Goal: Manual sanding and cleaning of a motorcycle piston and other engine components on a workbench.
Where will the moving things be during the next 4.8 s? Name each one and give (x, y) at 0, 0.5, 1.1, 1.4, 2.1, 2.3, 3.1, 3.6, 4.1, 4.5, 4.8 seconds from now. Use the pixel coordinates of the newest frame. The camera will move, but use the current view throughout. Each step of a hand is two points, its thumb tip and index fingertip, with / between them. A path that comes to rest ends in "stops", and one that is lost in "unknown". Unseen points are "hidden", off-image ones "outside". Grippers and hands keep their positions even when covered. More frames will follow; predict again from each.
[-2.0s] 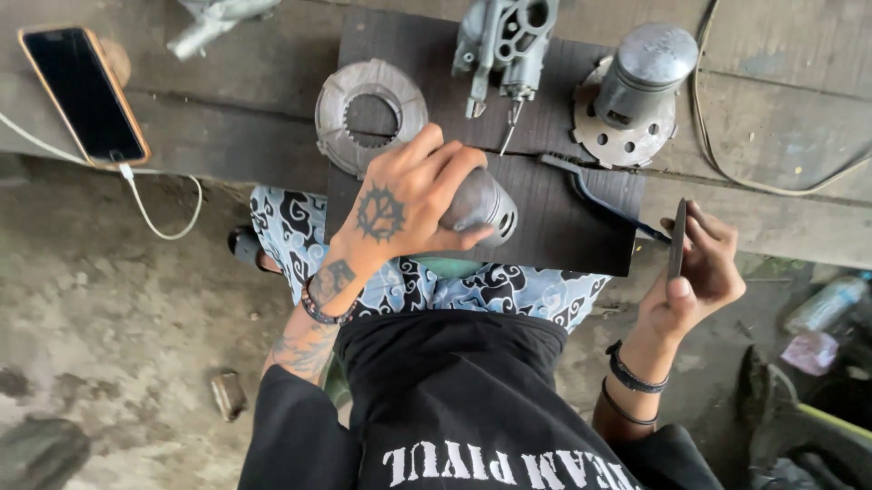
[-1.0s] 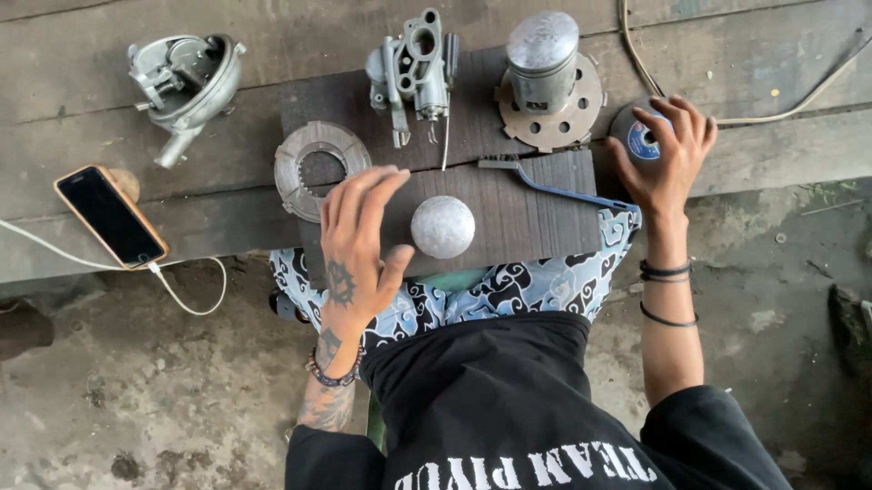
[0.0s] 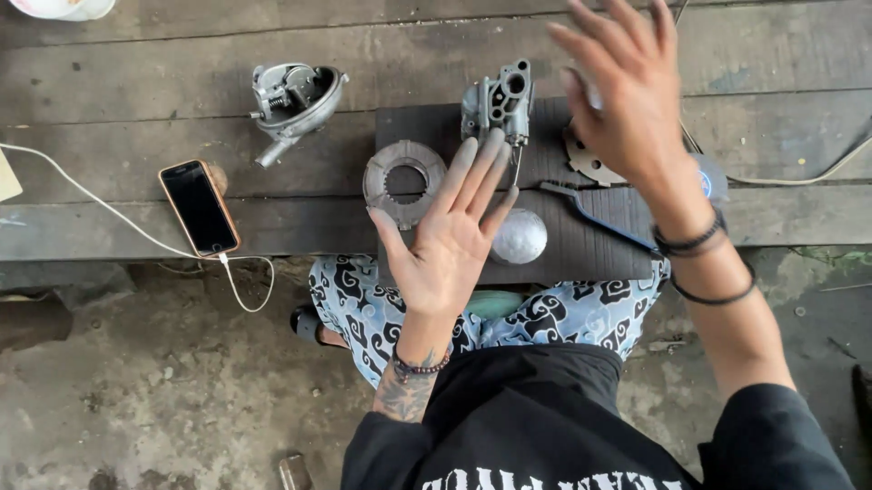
blue-handled wire brush: (594, 220) (597, 211) (571, 237) (591, 243) (612, 258) (595, 233) (581, 229) (568, 243) (568, 234) (592, 212) (626, 239)
left hand: (370, 211)/(480, 145) (553, 270)/(506, 198) (556, 257)/(512, 209) (552, 261)/(513, 212) stops
right hand: (570, 74)/(551, 25) (582, 211)/(575, 182) (565, 237)/(532, 224) (586, 253)/(547, 222) (601, 268)/(561, 237) (567, 226)/(539, 208) (558, 230)/(529, 212) (551, 243)/(516, 225) (555, 235)/(517, 216) (554, 211)/(529, 201) (593, 216)/(568, 201)

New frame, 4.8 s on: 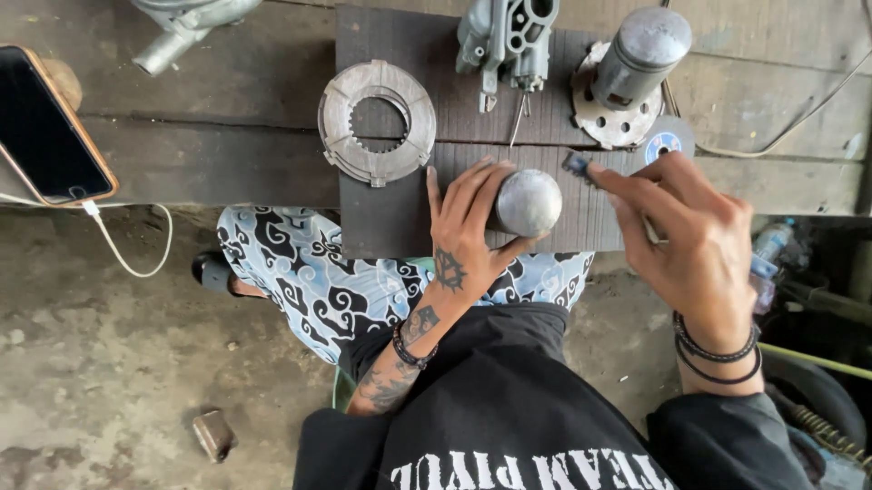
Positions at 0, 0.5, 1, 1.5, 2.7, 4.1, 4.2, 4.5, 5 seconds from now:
silver metal piston: (527, 203) (562, 205) (576, 202) (579, 200) (532, 204) (530, 215) stops
blue-handled wire brush: (654, 225) (606, 262) (583, 264) (581, 266) (572, 260) (580, 242) (585, 249) (587, 244) (594, 228)
left hand: (545, 231)/(512, 172) (575, 233)/(571, 177) (580, 151)/(622, 95) (591, 150)/(620, 109) (540, 244)/(514, 186) (528, 253)/(520, 218) (531, 246)/(520, 213) (525, 247)/(527, 228) (527, 250)/(541, 225)
right hand: (622, 192)/(598, 170) (623, 240)/(624, 203) (567, 244)/(573, 203) (564, 247)/(568, 210) (545, 251)/(540, 226) (554, 225)/(546, 217) (557, 231)/(548, 220) (557, 223)/(549, 217) (570, 212)/(580, 171)

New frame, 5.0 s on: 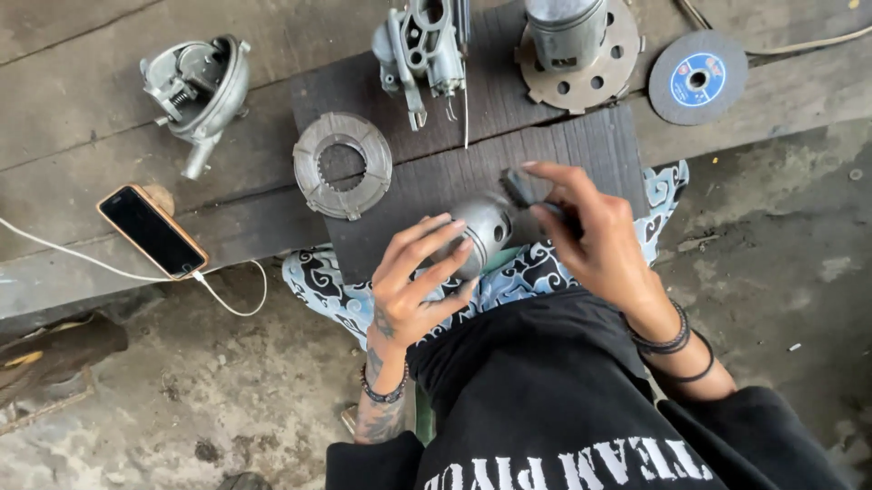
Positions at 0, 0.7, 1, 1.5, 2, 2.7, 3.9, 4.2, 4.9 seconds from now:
silver metal piston: (477, 231) (476, 235) (469, 239) (465, 255) (459, 240) (473, 254) (490, 230) (486, 222) (467, 224)
blue-handled wire brush: (565, 220) (557, 239) (558, 289) (559, 282) (541, 280) (572, 270) (582, 204) (575, 162) (586, 158)
left hand: (482, 262)/(477, 241) (477, 263)/(476, 237) (472, 263)/(452, 226) (489, 284)/(447, 232) (486, 265)/(425, 227) (483, 281)/(465, 258) (479, 260)/(493, 235) (492, 248)/(492, 221) (480, 249)/(448, 212)
right hand: (541, 208)/(528, 168) (533, 223)/(520, 196) (531, 276)/(510, 265) (531, 262)/(509, 250) (508, 259)/(487, 246) (541, 251)/(530, 246) (564, 211)/(539, 187) (552, 167)/(533, 140) (559, 163)/(545, 137)

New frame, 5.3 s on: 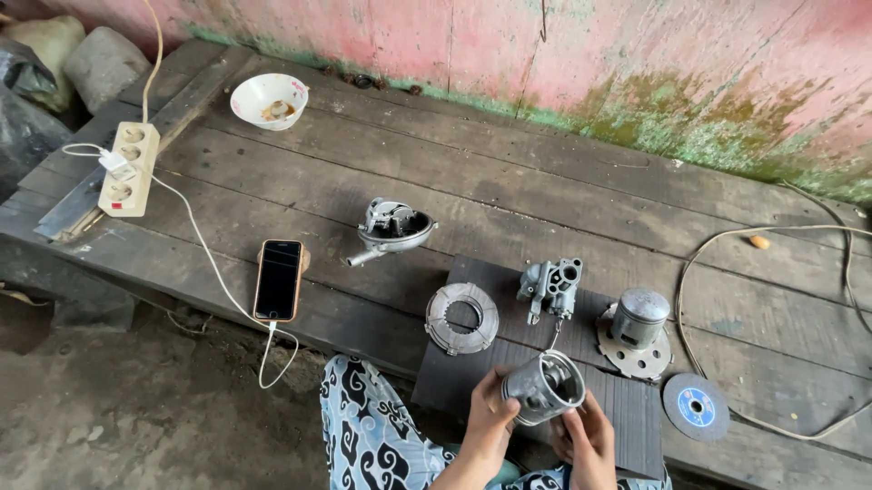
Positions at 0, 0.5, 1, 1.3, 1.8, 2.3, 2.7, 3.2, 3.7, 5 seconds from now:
blue-handled wire brush: (575, 433) (586, 432) (608, 436) (609, 436) (575, 446) (590, 440) (608, 433) (603, 438) (565, 454) (581, 468)
left hand: (520, 403)/(522, 373) (513, 389)/(524, 363) (497, 370)/(513, 370) (520, 398)/(521, 381) (509, 384)/(527, 366) (510, 390)/(517, 366) (528, 408)/(531, 374) (536, 415)/(537, 365) (522, 402)/(520, 358) (534, 400)/(522, 357)
right hand: (564, 405)/(557, 391) (572, 424)/(571, 419) (597, 425)/(601, 422) (588, 415)/(595, 411) (554, 435)/(557, 428) (563, 425)/(566, 415) (583, 412)/(589, 407) (578, 417)/(583, 410) (543, 447)/(546, 442) (551, 442)/(553, 443)

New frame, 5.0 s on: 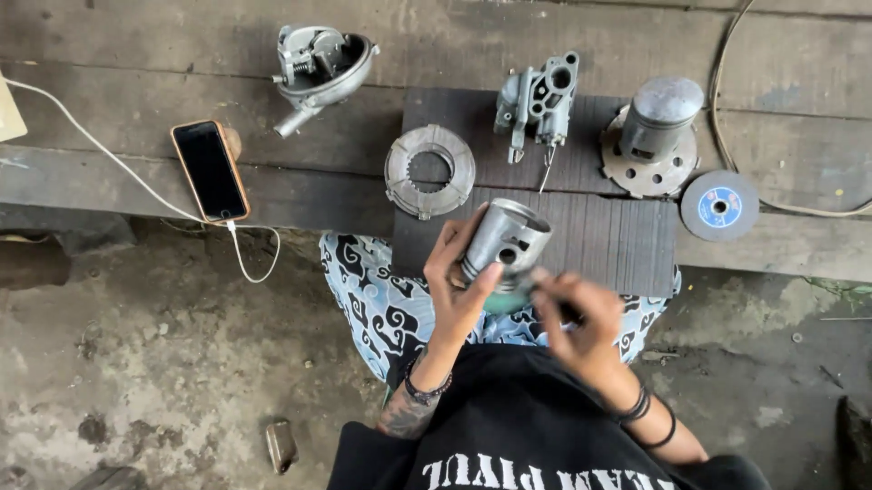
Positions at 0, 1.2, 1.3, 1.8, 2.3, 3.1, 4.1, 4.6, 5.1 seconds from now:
silver metal piston: (505, 245) (514, 258) (515, 257) (518, 261) (494, 252) (499, 241) (520, 249) stops
blue-handled wire brush: (565, 309) (581, 258) (579, 255) (606, 244) (635, 263) (563, 302) (561, 315) (559, 312) (579, 305)
left hand: (502, 263)/(488, 206) (490, 263)/(503, 225) (501, 270)/(504, 224) (486, 268)/(503, 239) (460, 270)/(475, 224) (516, 278)/(473, 220) (521, 278)/(493, 243) stops
right hand: (532, 288)/(535, 289) (508, 298)/(580, 215) (514, 292)/(580, 207) (640, 221)/(611, 188) (681, 234)/(606, 207) (534, 283)/(531, 279) (541, 290)/(529, 273) (535, 287)/(525, 273) (561, 280)/(548, 264)

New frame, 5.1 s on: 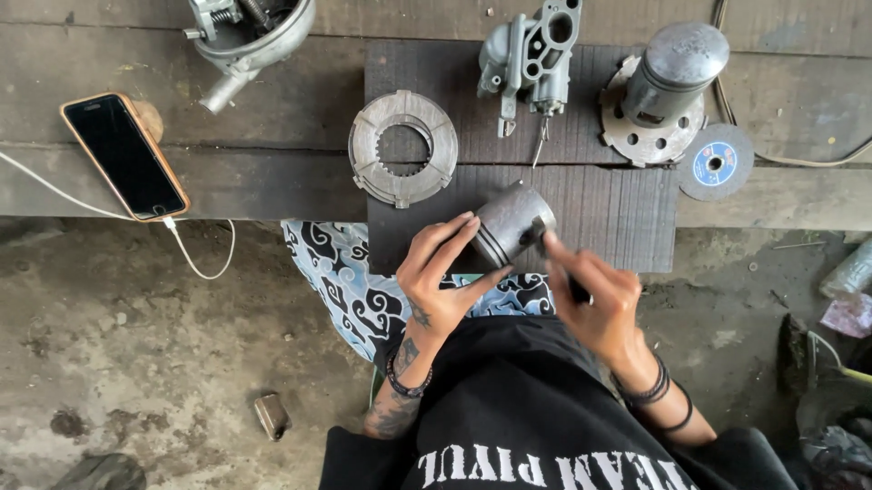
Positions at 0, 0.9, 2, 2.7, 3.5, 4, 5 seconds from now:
silver metal piston: (511, 225) (502, 219) (510, 210) (517, 212) (526, 220) (530, 221) (542, 243)
blue-handled wire brush: (576, 287) (582, 260) (596, 246) (586, 274) (585, 274) (644, 222) (655, 264)
left hand: (511, 256)/(477, 218) (501, 256)/(469, 210) (514, 239)/(502, 228) (510, 237)/(510, 236) (517, 249)/(520, 253) (525, 256)/(534, 254) (542, 273)/(513, 247)
right hand: (555, 258)/(542, 241) (561, 246)/(561, 216) (575, 218)/(554, 208) (554, 243)/(556, 264) (557, 257)/(533, 252) (616, 197)/(605, 158) (633, 242)/(627, 224)

